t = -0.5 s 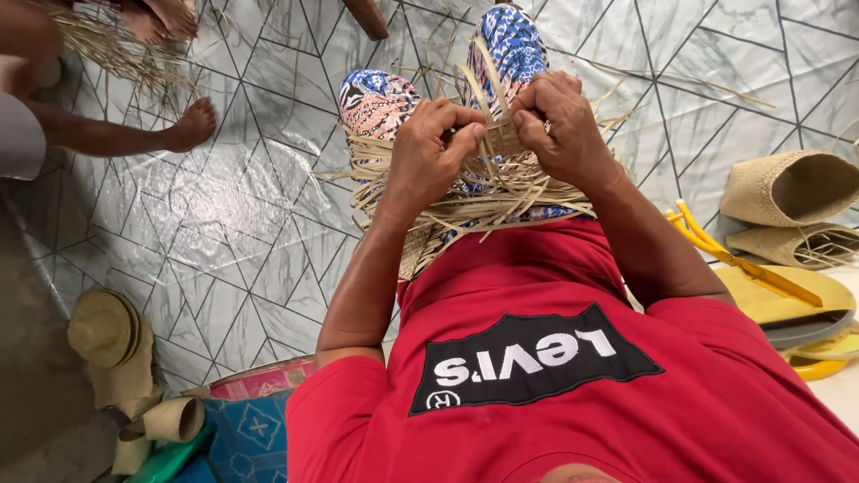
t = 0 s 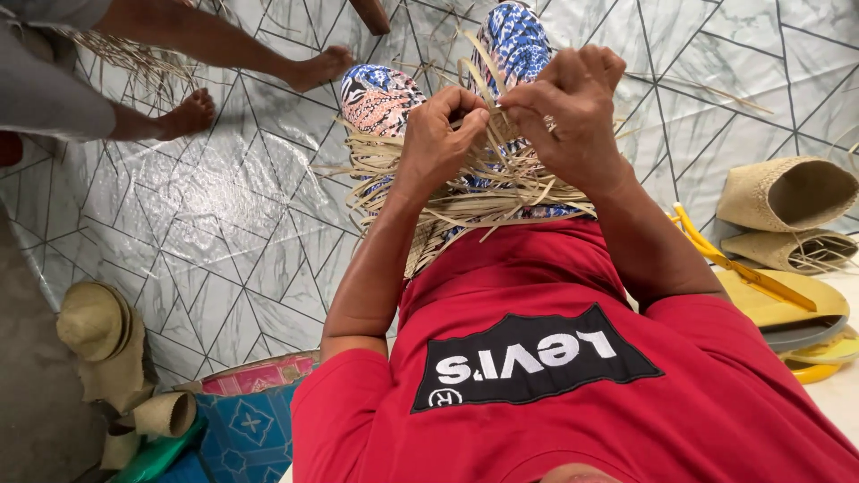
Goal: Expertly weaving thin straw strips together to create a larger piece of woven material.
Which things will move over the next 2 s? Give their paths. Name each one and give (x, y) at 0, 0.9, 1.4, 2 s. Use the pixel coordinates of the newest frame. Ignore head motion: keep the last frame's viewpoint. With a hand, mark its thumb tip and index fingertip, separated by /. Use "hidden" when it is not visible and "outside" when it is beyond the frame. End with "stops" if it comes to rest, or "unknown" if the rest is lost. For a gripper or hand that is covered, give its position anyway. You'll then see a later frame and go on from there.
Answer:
partly woven straw piece with loose strips: (493, 156) (477, 167) (478, 154) (479, 162)
left hand: (481, 115)/(483, 122) (477, 113)/(468, 122) (461, 108)/(459, 114) (465, 97)/(463, 111)
right hand: (511, 100)/(504, 98) (484, 137)/(487, 136) (496, 120)/(503, 125) (480, 120)/(489, 119)

